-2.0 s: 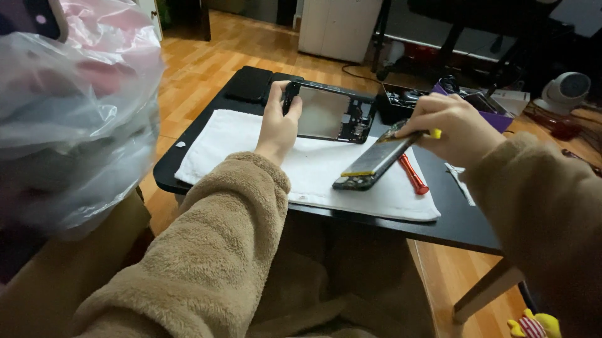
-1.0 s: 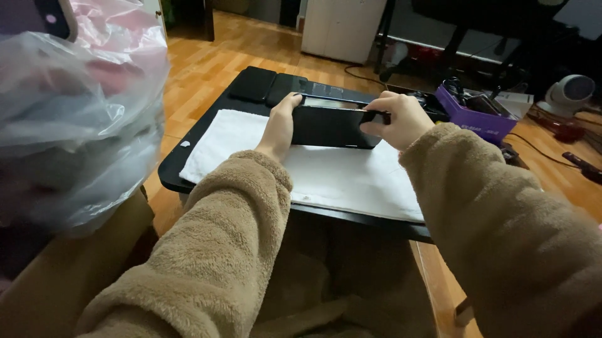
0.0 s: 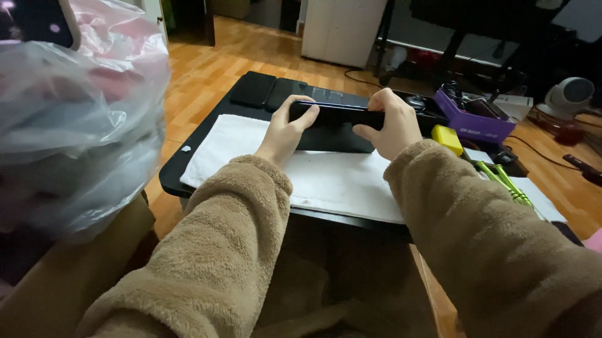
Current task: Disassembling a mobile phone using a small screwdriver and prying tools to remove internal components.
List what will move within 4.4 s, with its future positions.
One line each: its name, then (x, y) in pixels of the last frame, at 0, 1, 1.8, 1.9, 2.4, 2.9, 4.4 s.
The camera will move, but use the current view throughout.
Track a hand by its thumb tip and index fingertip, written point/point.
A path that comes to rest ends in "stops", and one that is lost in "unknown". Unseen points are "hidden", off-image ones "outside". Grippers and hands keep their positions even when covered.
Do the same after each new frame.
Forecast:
phone midframe with silver plate: (337, 107) (338, 112) (336, 127) (335, 127) (337, 127) (332, 115) (336, 110)
black phone screen assembly: (335, 131) (336, 135) (349, 146) (348, 147) (344, 150) (336, 137) (337, 133)
left hand: (316, 107)/(316, 103) (299, 91)/(317, 107) (298, 95)/(317, 106) (298, 95)/(317, 106) (298, 95)/(318, 106) (292, 95)/(315, 105) (322, 106)/(318, 106)
right hand: (358, 130)/(372, 109) (360, 131)/(365, 114) (386, 138)/(389, 133) (384, 139)/(386, 135) (385, 141)/(387, 138) (375, 128)/(374, 118) (364, 121)/(370, 112)

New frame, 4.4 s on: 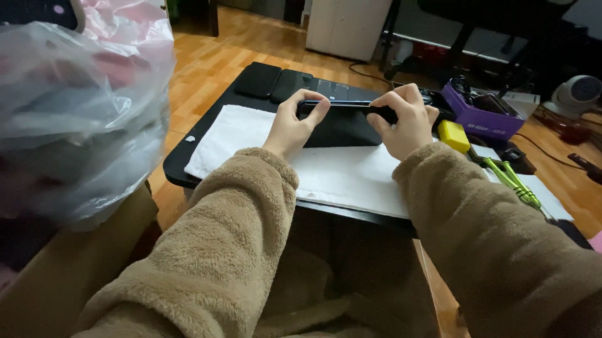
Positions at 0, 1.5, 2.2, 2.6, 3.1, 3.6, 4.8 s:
phone midframe with silver plate: (343, 104) (363, 127) (363, 129) (355, 119) (356, 117) (360, 118) (391, 122)
black phone screen assembly: (343, 128) (363, 136) (362, 143) (351, 137) (351, 137) (354, 138) (373, 142)
left hand: (329, 100)/(325, 100) (307, 127)/(328, 120) (309, 127)/(332, 115) (317, 149)/(319, 141) (330, 121)/(333, 109) (343, 128)/(341, 116) (381, 122)/(376, 125)
right hand: (371, 116)/(378, 107) (399, 131)/(389, 118) (405, 133)/(392, 108) (394, 147)/(391, 129) (397, 138)/(396, 117) (398, 135)/(397, 116) (398, 134)/(393, 118)

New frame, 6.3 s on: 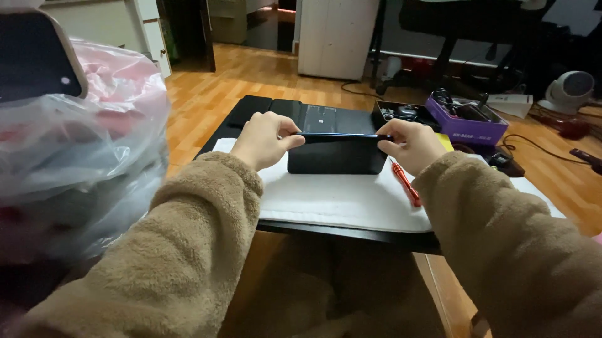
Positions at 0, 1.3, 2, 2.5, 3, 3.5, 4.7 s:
black phone screen assembly: (337, 155) (343, 135) (346, 118) (341, 110) (356, 109) (352, 129) (341, 132)
left hand: (299, 137)/(301, 135) (297, 141)/(296, 138) (305, 135)/(305, 119) (300, 132)/(298, 125) (321, 131)/(314, 123) (308, 146)/(309, 140) (324, 126)/(320, 125)
right hand: (383, 146)/(380, 134) (387, 143)/(384, 138) (385, 138)/(385, 135) (383, 125)/(383, 124) (392, 118)/(392, 121) (381, 126)/(381, 126) (350, 133)/(347, 132)

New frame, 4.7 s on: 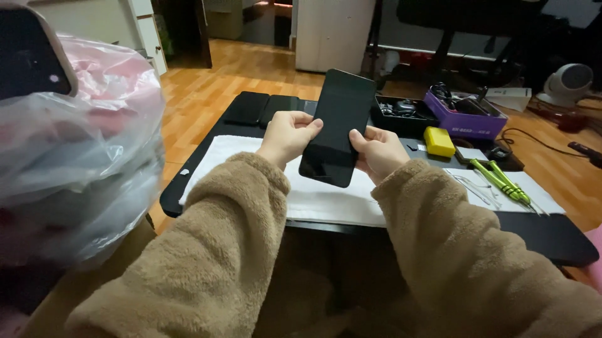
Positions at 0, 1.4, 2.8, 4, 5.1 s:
left hand: (321, 122)/(316, 121) (304, 100)/(302, 100) (302, 126)/(303, 129) (305, 113)/(305, 111) (275, 93)/(296, 112)
right hand: (347, 128)/(344, 127) (343, 144)/(340, 142) (387, 129)/(386, 120) (380, 140)/(377, 125) (375, 134)/(359, 131)

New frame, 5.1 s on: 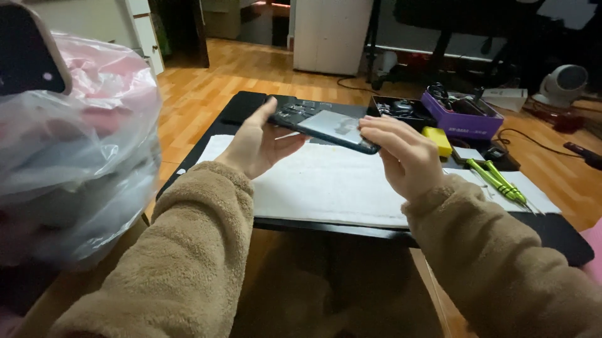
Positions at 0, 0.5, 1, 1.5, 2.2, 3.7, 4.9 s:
phone midframe with silver plate: (325, 125) (328, 124) (336, 131) (333, 137) (325, 147) (327, 152) (344, 162)
left hand: (274, 94)/(295, 114) (282, 107)/(293, 113) (301, 122)/(303, 123) (266, 85)/(288, 112) (262, 94)/(279, 132) (296, 113)/(301, 127) (355, 139)/(336, 140)
right hand: (374, 136)/(357, 133) (378, 139)/(382, 116) (393, 121)/(377, 136) (397, 124)/(378, 141) (395, 127)/(373, 149) (389, 140)/(374, 149) (384, 143)/(372, 151)

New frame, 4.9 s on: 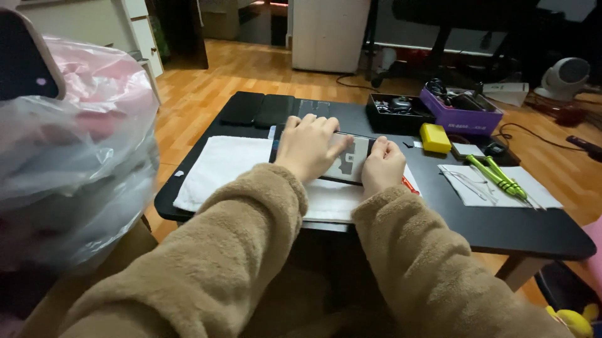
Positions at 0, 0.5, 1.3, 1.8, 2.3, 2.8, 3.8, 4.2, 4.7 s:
phone midframe with silver plate: (342, 160) (326, 167) (318, 176) (309, 168) (305, 173) (312, 165) (314, 164) (311, 164) (334, 153)
left hand: (353, 136)/(334, 138) (328, 144)/(308, 155) (314, 139)/(307, 151) (300, 128)/(293, 144) (298, 126)/(292, 142) (301, 126)/(296, 141) (311, 119)/(304, 138) (291, 115)/(285, 139) (308, 161)/(322, 145)
right hand: (383, 139)/(371, 148) (343, 152)/(348, 141) (317, 130)/(329, 155) (315, 131)/(327, 155) (304, 122)/(314, 148) (318, 122)/(327, 146) (332, 125)/(338, 149) (329, 126)/(338, 153) (340, 134)/(347, 152)

